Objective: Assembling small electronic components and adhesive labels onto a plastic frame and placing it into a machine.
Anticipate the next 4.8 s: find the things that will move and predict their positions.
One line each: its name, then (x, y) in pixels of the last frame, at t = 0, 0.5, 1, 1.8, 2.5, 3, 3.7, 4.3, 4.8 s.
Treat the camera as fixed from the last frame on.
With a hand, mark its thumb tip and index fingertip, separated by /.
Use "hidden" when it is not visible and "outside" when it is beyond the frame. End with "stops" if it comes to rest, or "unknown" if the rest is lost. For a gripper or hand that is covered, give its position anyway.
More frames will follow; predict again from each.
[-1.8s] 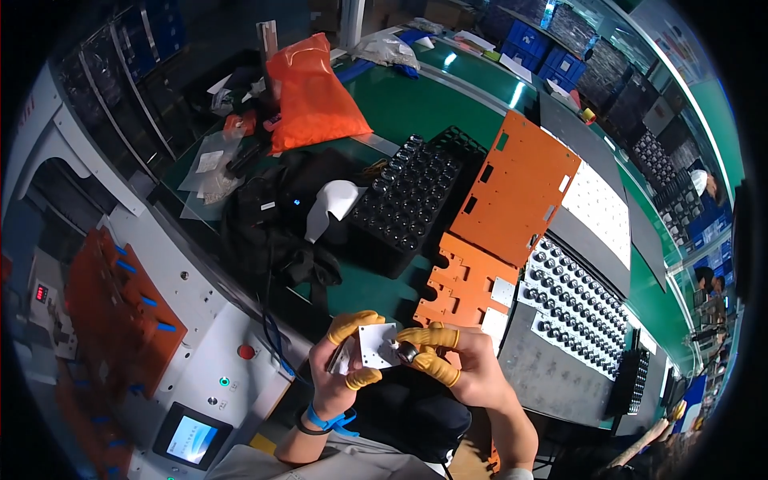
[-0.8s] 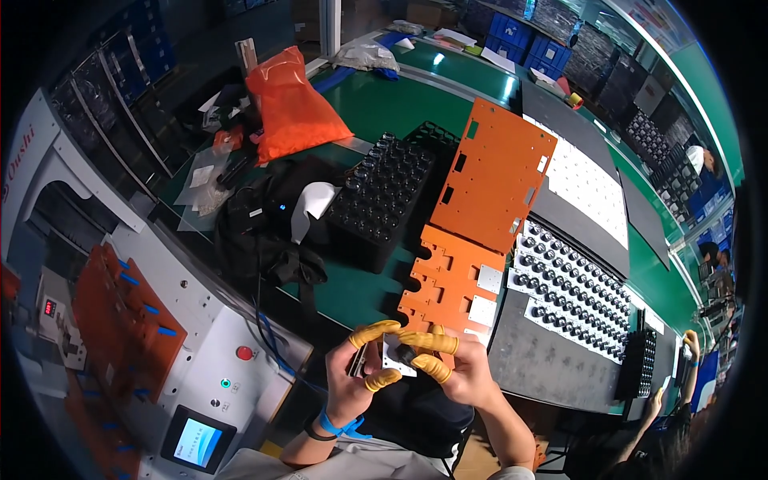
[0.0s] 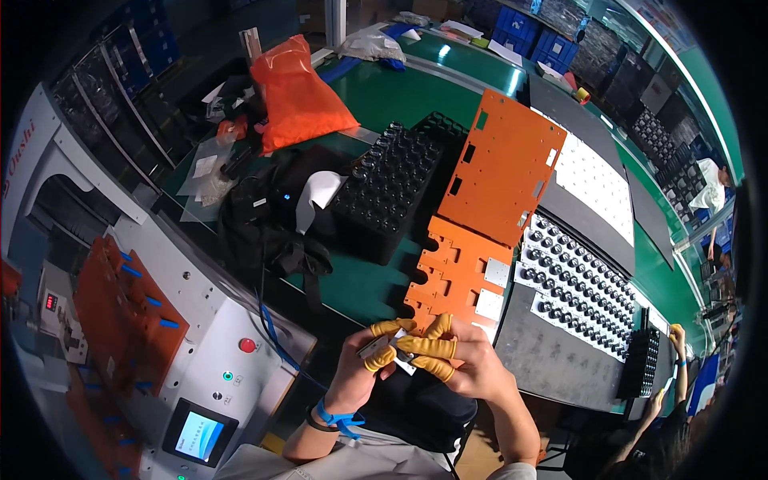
square silver plate with holes: (403, 358) (409, 359) (411, 356) (404, 313) (415, 315) (418, 314) stops
left hand: (392, 341)/(405, 323) (379, 335)/(407, 331) (423, 370)/(414, 335) (381, 316)/(374, 315) (393, 317)/(385, 315) (395, 311)/(391, 310) (406, 309)/(393, 314) (405, 316)/(392, 317) (409, 316)/(395, 316)
right hand: (418, 365)/(406, 342) (411, 363)/(401, 338) (418, 360)/(411, 333) (432, 350)/(442, 315) (438, 347)/(445, 315) (534, 192)/(542, 191) (557, 231)/(562, 220) outside (457, 476)/outside

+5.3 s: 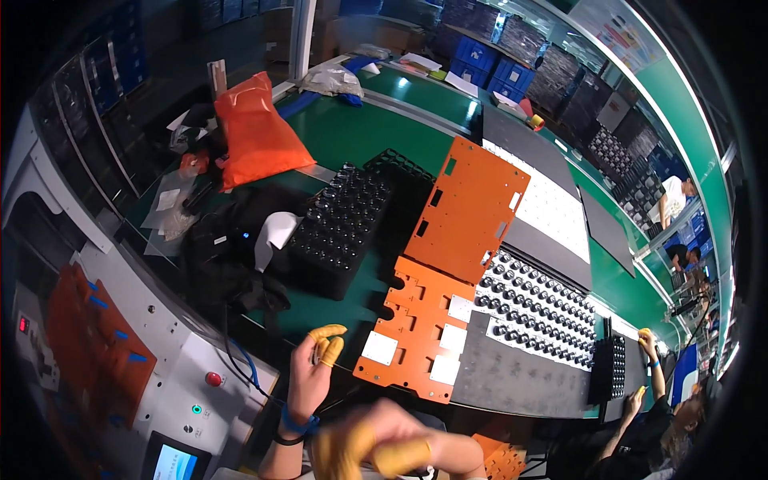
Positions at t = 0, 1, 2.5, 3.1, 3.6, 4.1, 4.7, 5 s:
square silver plate with holes: hidden (326, 364) (371, 378) (380, 383) (394, 377) (417, 397) (391, 312) (397, 315)
small round black component: hidden (329, 294) (379, 370) (383, 377) (384, 374) (406, 392) hidden hidden
left hand: (345, 343)/(344, 331) (307, 352)/(343, 339) (382, 397)/(361, 338) (388, 405)/(379, 350) (403, 394)/(388, 347) (412, 401)/(406, 382) (375, 308)/(360, 306) (381, 312)/(370, 310)
right hand: (373, 441)/(347, 457) (323, 306)/(334, 283) (384, 380)/(384, 357) (381, 389)/(389, 366) (383, 397)/(399, 361) (398, 404)/(417, 373) (441, 393)/(469, 362) (426, 391)/(452, 359)

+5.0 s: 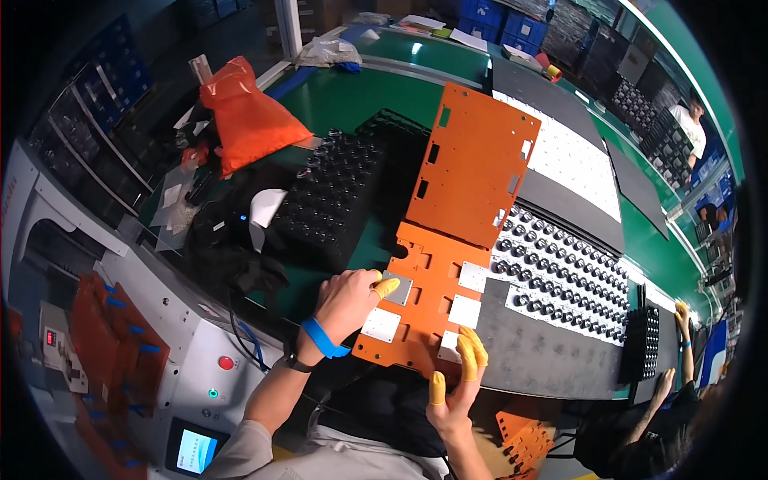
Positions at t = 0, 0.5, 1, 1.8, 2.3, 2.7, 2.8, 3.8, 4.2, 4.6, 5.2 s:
square silver plate with holes: hidden hidden hidden (309, 330) (329, 349) (338, 346) (339, 346) (366, 334) (441, 340) (439, 342) (408, 255)
small round black component: hidden hidden hidden (337, 330) (353, 332) (358, 331) (357, 332) (378, 336) (432, 341) (431, 347) hidden
left hand: (384, 285)/(374, 283) (380, 291)/(361, 291) (322, 319)/(337, 300) (298, 331)/(328, 295) (328, 355)/(340, 314) (338, 345)/(344, 309) (338, 344)/(345, 311) (374, 349)/(377, 308) (426, 356)/(422, 293) (420, 337)/(427, 320) (390, 253)/(382, 252)
right hand: (431, 371)/(458, 337) (346, 276)/(351, 232) (310, 177)/(335, 176) (339, 347)/(342, 325) (360, 341)/(354, 316) (363, 345)/(363, 326) (363, 348)/(362, 329) (368, 362)/(381, 328) (415, 331)/(436, 309) (417, 340)/(435, 328) (430, 328)/(443, 303)

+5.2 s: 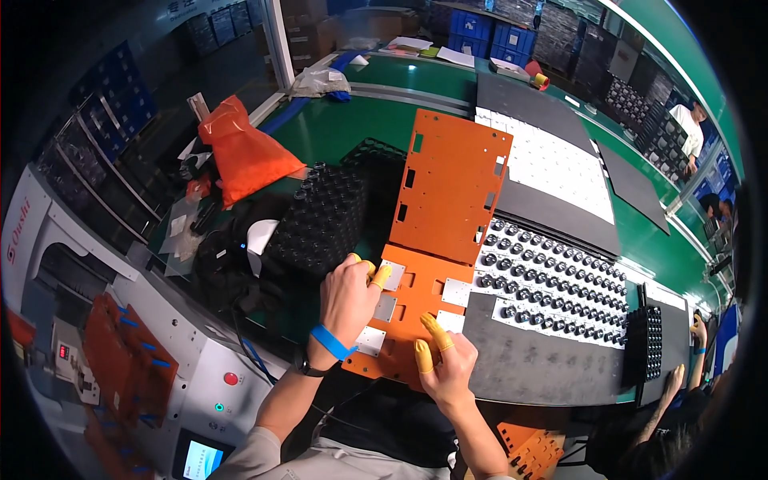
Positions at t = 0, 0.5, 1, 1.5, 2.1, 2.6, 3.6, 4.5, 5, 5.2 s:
left hand: (375, 274)/(368, 273) (374, 270)/(369, 269) (373, 271)/(368, 276) (376, 274)/(371, 278) (379, 274)/(371, 281) (367, 311)/(357, 304) (363, 345)/(345, 353) (363, 335)/(353, 354) (353, 338)/(356, 345) (355, 338)/(360, 344)
right hand: (415, 343)/(425, 318) (413, 344)/(423, 321) (414, 344)/(421, 320) (417, 341)/(421, 320) (417, 340)/(422, 319) (419, 338)/(421, 319) (420, 340)/(423, 321) (423, 336)/(424, 318) (469, 207)/(507, 176) (499, 188)/(530, 176)

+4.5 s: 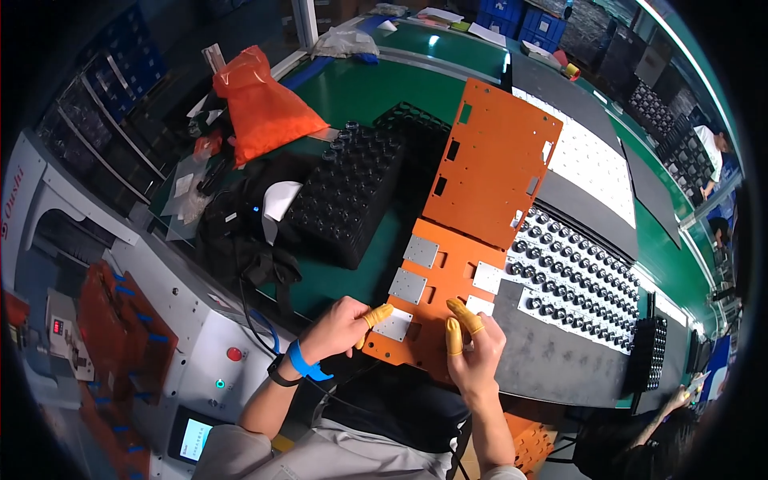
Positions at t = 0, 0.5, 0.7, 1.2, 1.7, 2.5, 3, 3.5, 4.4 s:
orange hinged fixture: (492, 164) (496, 164) (503, 164) (442, 296) (443, 295) (440, 308) (454, 296) (122, 371) (97, 436)
left hand: (383, 315)/(370, 334) (373, 317)/(374, 325) (375, 317)/(378, 324) (382, 376)/(382, 332) (392, 357)/(387, 327) (407, 359)/(405, 352) (396, 394)/(414, 347) (169, 468)/(141, 436) (104, 469)/(97, 461)
right hand: (451, 321)/(454, 303) (511, 189)/(553, 163) (545, 175)/(573, 167) (436, 379)/(454, 335) (429, 379)/(444, 340) (483, 373)/(483, 333) (414, 407)/(452, 317) outside/(189, 404) (241, 456)/(201, 411)

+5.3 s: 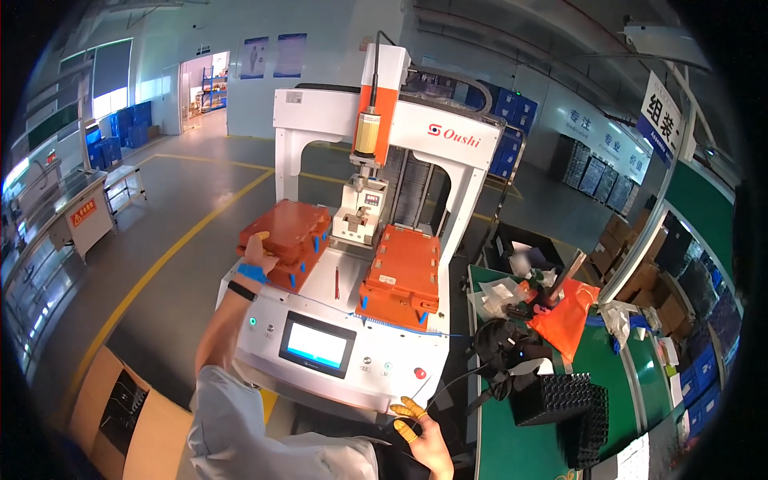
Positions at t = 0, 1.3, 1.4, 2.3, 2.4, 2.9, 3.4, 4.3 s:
orange hinged fixture: (403, 265) (403, 265) (404, 266) (394, 317) (392, 321) (424, 351) (482, 470) (524, 459)
left hand: (265, 229)/(271, 223) (260, 340)/(251, 325) (260, 340)/(251, 325) unknown
right hand: (393, 424)/(403, 401) (400, 299)/(407, 272) (400, 296)/(406, 270) (388, 360)/(391, 331) (381, 368)/(385, 340) (387, 398)/(392, 365) outside/(455, 460) (477, 470)/(509, 450)

